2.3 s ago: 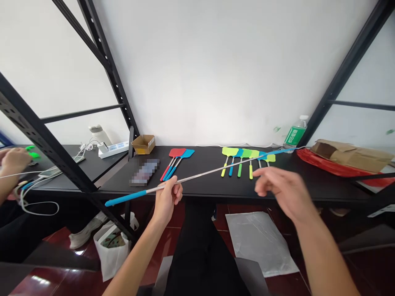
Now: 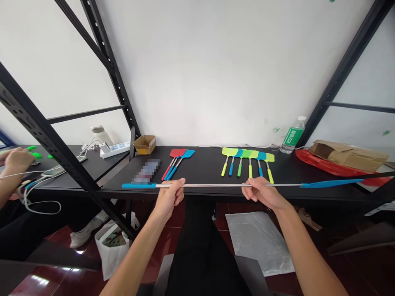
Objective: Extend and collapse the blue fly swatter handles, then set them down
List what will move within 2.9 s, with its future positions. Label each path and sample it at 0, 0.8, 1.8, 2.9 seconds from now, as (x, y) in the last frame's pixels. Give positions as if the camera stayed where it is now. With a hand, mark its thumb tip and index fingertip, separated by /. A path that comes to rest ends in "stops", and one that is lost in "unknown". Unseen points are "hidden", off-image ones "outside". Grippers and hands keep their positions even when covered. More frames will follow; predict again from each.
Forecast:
left hand: (185, 178)/(175, 197) (173, 175)/(162, 192) (160, 174)/(150, 191) (169, 173)/(165, 189)
right hand: (247, 178)/(251, 199) (262, 178)/(265, 197) (268, 177)/(273, 194) (269, 167)/(273, 189)

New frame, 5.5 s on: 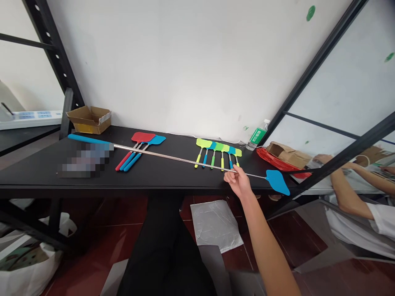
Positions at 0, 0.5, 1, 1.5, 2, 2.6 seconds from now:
blue telescopic fly swatter: (197, 163) (197, 164) (203, 166) (204, 169) (190, 166) (166, 159)
right hand: (233, 163)/(235, 180) (232, 164)/(236, 179) (234, 165)/(238, 181) (236, 165)/(240, 180) (238, 164)/(231, 164) (265, 164)/(263, 160)

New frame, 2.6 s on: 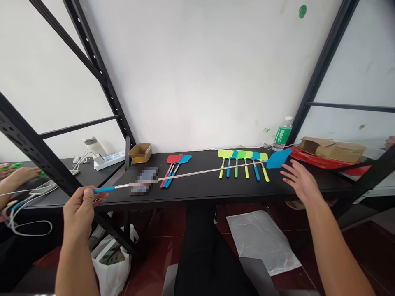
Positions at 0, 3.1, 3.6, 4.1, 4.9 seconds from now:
blue telescopic fly swatter: (194, 173) (213, 194) (208, 187) (209, 192) (211, 191)
left hand: (97, 185)/(98, 191) (113, 188)/(99, 200) (111, 188)/(97, 198) (110, 192)/(96, 197) (115, 190)/(101, 195)
right hand: (291, 165)/(289, 161) (346, 182)/(333, 181) (330, 184)/(327, 177) (332, 185)/(332, 182) (328, 184)/(324, 178)

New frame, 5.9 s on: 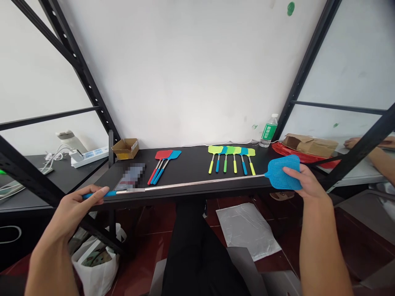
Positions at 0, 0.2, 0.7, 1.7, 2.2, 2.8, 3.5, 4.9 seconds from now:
blue telescopic fly swatter: (199, 183) (199, 185) (212, 189) (215, 187) (214, 185) (209, 181) (210, 181) (207, 182)
left hand: (110, 189)/(105, 195) (110, 202)/(109, 207) (130, 216)/(140, 209) (135, 211)/(140, 207) unknown
right hand: (281, 168)/(278, 166) (280, 162)/(280, 161) (294, 159)/(293, 162) (290, 162)/(293, 163) (281, 159)/(284, 161) (268, 155)/(269, 159) (266, 155)/(268, 159) (237, 160)/(238, 164)

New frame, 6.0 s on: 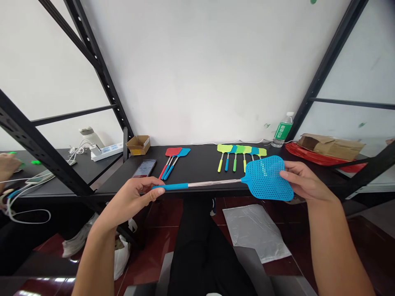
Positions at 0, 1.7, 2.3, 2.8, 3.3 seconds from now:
blue telescopic fly swatter: (222, 182) (235, 205) (234, 205) (230, 205) (228, 202)
left hand: (166, 191)/(166, 192) (187, 211)/(195, 207) (187, 212)/(194, 207) (197, 212)/(203, 208) (196, 208)/(199, 205)
right hand: (276, 172)/(270, 169) (285, 204)/(298, 209) (285, 202)/(299, 209) (263, 203)/(269, 209) (257, 195)/(263, 199)

